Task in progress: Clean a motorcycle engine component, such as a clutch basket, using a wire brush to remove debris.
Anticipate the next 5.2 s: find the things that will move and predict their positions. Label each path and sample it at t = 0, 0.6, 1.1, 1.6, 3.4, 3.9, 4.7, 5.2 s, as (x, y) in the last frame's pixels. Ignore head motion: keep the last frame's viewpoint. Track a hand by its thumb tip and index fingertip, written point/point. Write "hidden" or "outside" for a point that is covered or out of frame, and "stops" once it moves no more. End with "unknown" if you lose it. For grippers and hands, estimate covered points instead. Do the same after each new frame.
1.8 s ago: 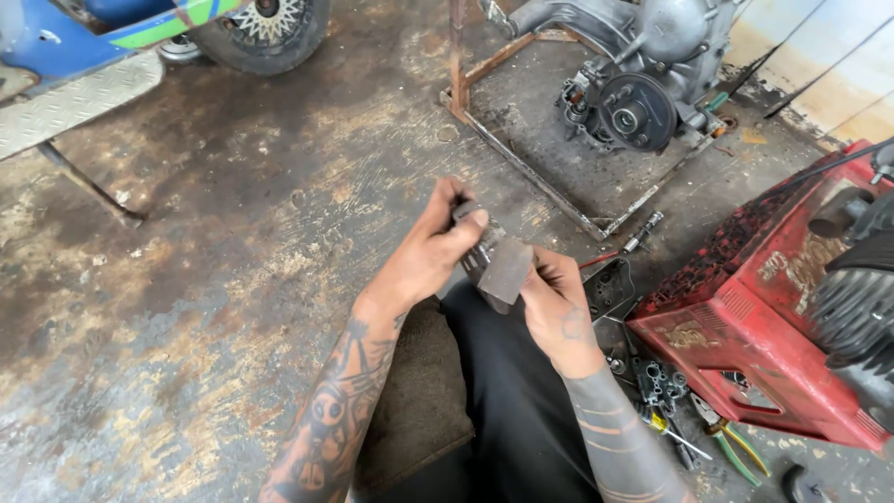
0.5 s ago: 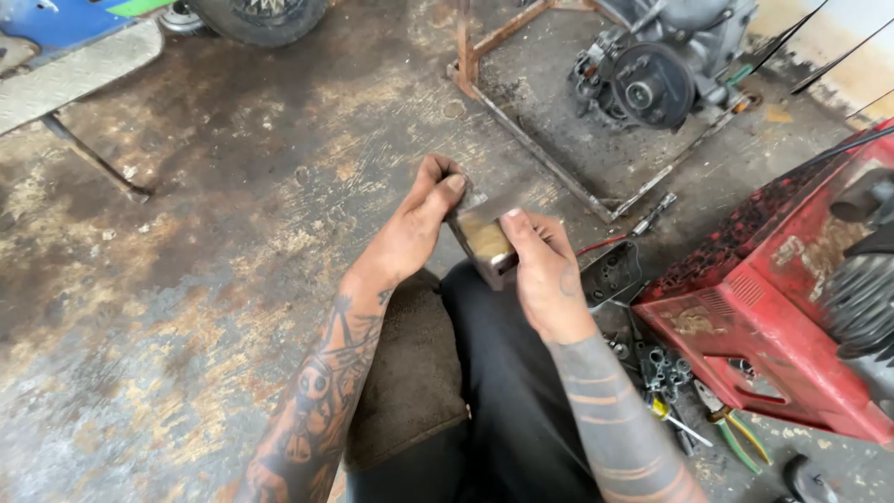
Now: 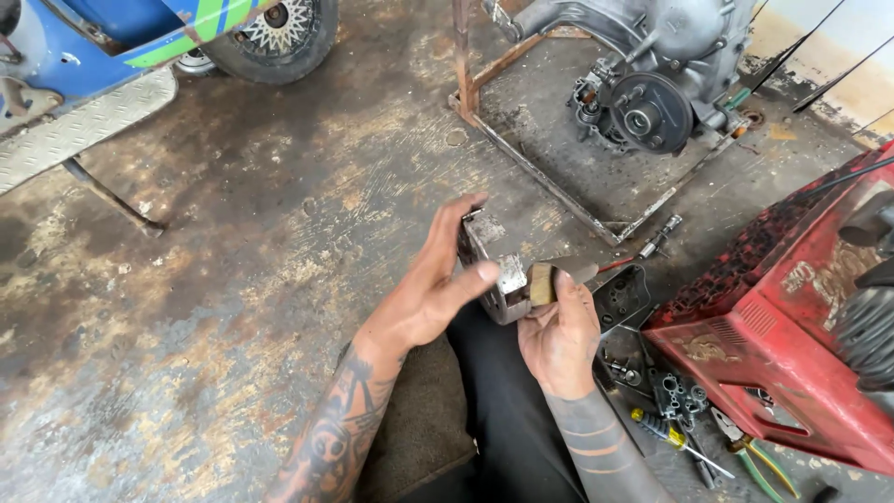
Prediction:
perforated metal clutch basket: (493, 268) (486, 271) (487, 276) (489, 274) (399, 213) (428, 218) (395, 176) (398, 180)
folded piece of sandpaper: (555, 282) (549, 288) (549, 285) (568, 266) hidden hidden (775, 312) (648, 243)
left hand: (497, 268)/(487, 197) (513, 298)/(481, 207) (507, 271)/(477, 215) (501, 248)/(475, 234) (399, 255)/(408, 243) (403, 219)/(393, 208) (368, 196)/(367, 157) (372, 213)/(360, 156)
right hand: (571, 271)/(543, 281) (563, 284)/(541, 283) (563, 282)/(543, 277) (590, 250)/(553, 260) unknown

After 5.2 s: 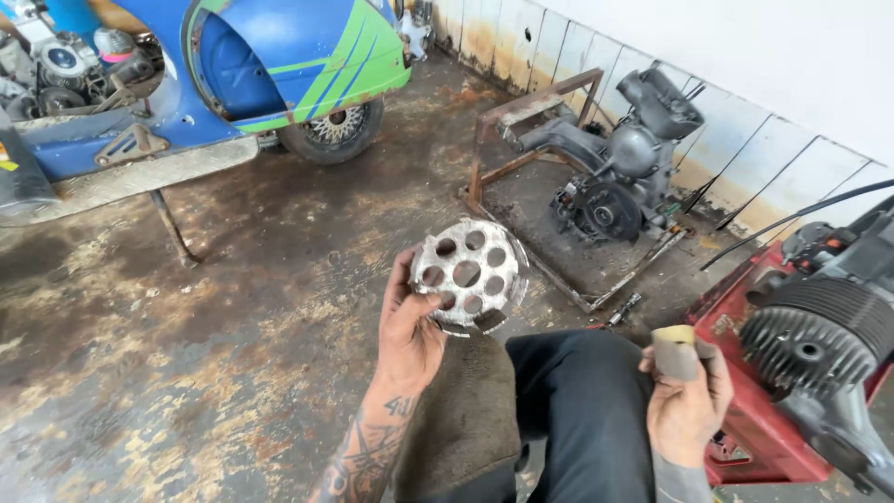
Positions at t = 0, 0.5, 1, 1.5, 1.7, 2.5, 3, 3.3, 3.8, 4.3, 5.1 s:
perforated metal clutch basket: (468, 275) (504, 336) (509, 335) (521, 346) (525, 347) (518, 352) (516, 355) (533, 358) (546, 366) (539, 374) (540, 371)
folded piece of sandpaper: (675, 352) (550, 372) (528, 342) (535, 358) (539, 356) (528, 358) (532, 362) (540, 356) (548, 358) stops
left hand: (440, 303)/(432, 247) (474, 350)/(481, 290) (480, 362)/(491, 293) (489, 382)/(511, 307) (495, 381)/(516, 307) (484, 361)/(507, 301) (478, 358)/(505, 305) (503, 368)/(529, 318) (512, 378)/(537, 323) (502, 378)/(528, 323) (504, 376)/(535, 318)
right hand: (688, 358)/(695, 341) (554, 363)/(564, 345) (518, 330)/(544, 334) (529, 337)/(528, 312) (535, 333)/(537, 327) (521, 346)/(534, 303) (526, 348)/(529, 295) (548, 330)/(543, 316) (554, 330)/(555, 335) (544, 340)/(546, 327) (554, 338)/(545, 313)

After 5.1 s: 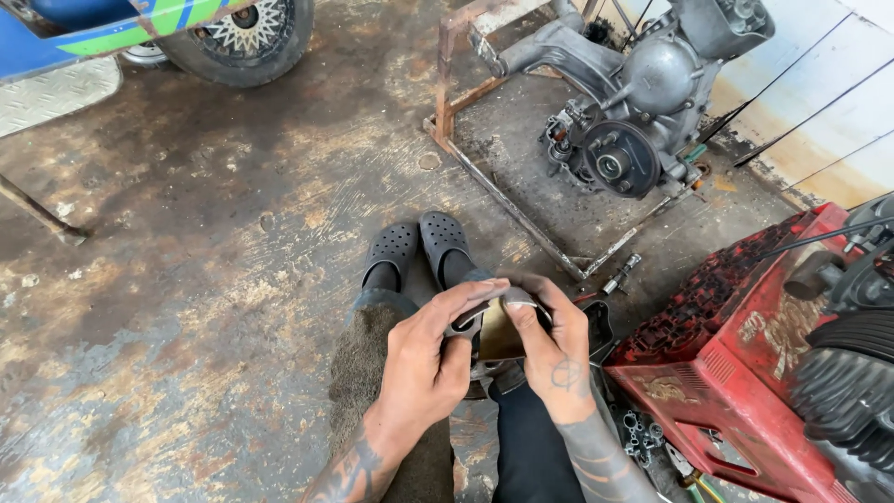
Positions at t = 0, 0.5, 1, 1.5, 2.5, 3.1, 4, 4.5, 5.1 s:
perforated metal clutch basket: (496, 341) (480, 339) (465, 318) (465, 314) (482, 335) (488, 323) (482, 296) (503, 306) (509, 312)
folded piece of sandpaper: (501, 331) (497, 343) (495, 336) (508, 344) (544, 347) (556, 335) (524, 362) (542, 342) (528, 365)
left hand: (456, 348)/(487, 285) (443, 329)/(459, 267) (418, 338)/(428, 280) (418, 328)/(421, 268) (471, 327)/(472, 286) (472, 323)/(482, 282) (422, 301)/(472, 260) (457, 302)/(508, 279) (472, 309)/(520, 283)
right hand: (512, 305)/(503, 279) (501, 307)/(506, 262) (493, 331)/(499, 281) (502, 348)/(493, 317) (531, 337)/(516, 312) (544, 324)/(527, 296) (507, 332)/(562, 264) (518, 308)/(538, 305) (523, 335)/(516, 322)

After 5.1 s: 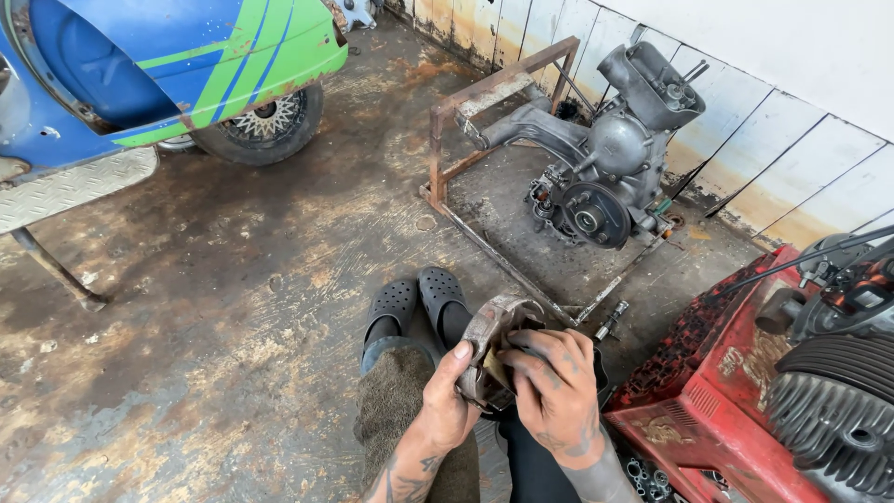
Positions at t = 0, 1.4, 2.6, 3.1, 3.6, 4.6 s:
perforated metal clutch basket: (499, 349) (422, 330) (352, 262) (295, 195) (277, 163) (290, 190)
folded piece of sandpaper: (499, 367) (557, 301) (449, 284) (449, 284) hidden hidden
wooden-handled wire brush: hidden hidden (441, 267) (528, 246) (500, 191) (349, 223)
left hand: (465, 347)/(508, 323) (386, 342)/(414, 286) (338, 252)/(376, 212) (177, 192)/(265, 150) (199, 147)/(260, 129) (219, 185)/(267, 161)
right hand: (510, 368)/(503, 356) (551, 309)/(563, 298) (469, 273)/(462, 260) (532, 280)/(542, 265) (515, 237)/(531, 197) (364, 249)/(376, 234)

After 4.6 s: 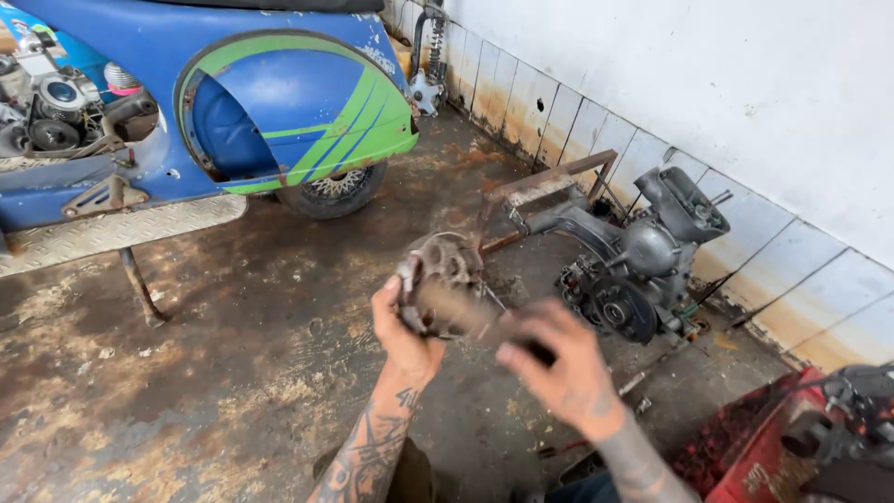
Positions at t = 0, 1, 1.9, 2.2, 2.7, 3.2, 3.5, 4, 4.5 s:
perforated metal clutch basket: (440, 285) (422, 293) (464, 295) (466, 298) (481, 302) (478, 302) (480, 300) (463, 297) (464, 299)
wooden-handled wire brush: (482, 321) (511, 304) (500, 338) (497, 341) (502, 327) (501, 327) (512, 332) (498, 345) (509, 318)
left hand: (389, 274)/(425, 256) (385, 305)/(414, 220) (403, 270)/(444, 258) (409, 269)/(450, 266) (425, 266)/(468, 268) (428, 273)/(475, 264) (425, 276)/(470, 275) (407, 276)/(451, 276) (412, 275)/(447, 266)
right hand: (492, 348)/(501, 334) (535, 341)/(536, 309) (518, 373)/(519, 356) (520, 382)/(518, 358) (520, 365)/(519, 343) (521, 370)/(519, 333) (529, 373)/(528, 337) (519, 389)/(516, 356) (522, 359)/(527, 343)

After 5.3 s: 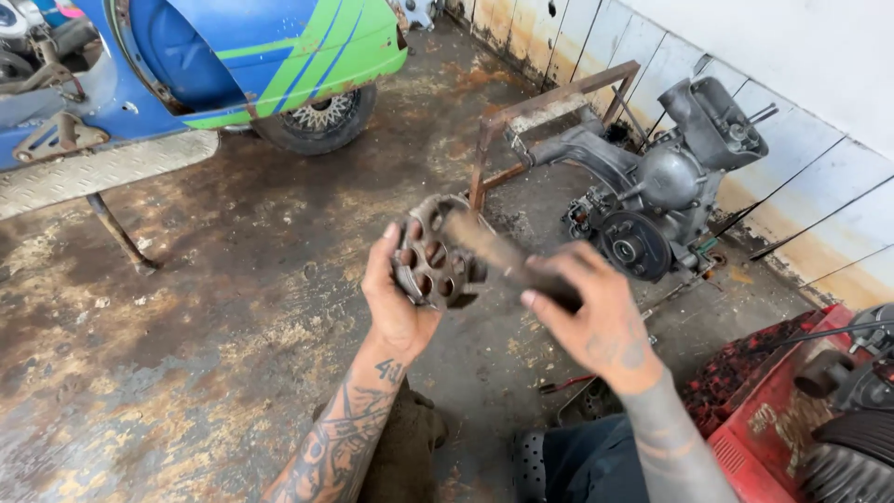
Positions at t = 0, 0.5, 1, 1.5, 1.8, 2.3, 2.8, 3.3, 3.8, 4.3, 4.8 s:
perforated metal clutch basket: (441, 253) (464, 228) (481, 224) (479, 235) (476, 232) (486, 233) (493, 237) (496, 240) (522, 243) (528, 280) (536, 270)
wooden-handled wire brush: (508, 257) (530, 232) (529, 253) (508, 259) (522, 256) (540, 243) (551, 236) (526, 255) (564, 235) (554, 273) (563, 259)
left hand: (389, 208)/(429, 208) (422, 189)/(458, 194) (436, 194)/(468, 191) (439, 203)/(467, 217) (437, 188)/(464, 200) (453, 193)/(487, 201) (460, 194)/(489, 202) (463, 203)/(486, 213) (487, 192)/(529, 208) (511, 216)/(544, 236) (524, 237)/(545, 239)
right hand: (523, 296)/(526, 275) (541, 267)/(552, 237) (540, 286)/(543, 262) (514, 290)/(520, 263) (526, 283)/(531, 258) (541, 277)/(553, 253) (562, 263)/(573, 244) (550, 249)/(553, 257) (572, 199)/(602, 210) (561, 234)/(580, 226) (571, 207)/(590, 195)

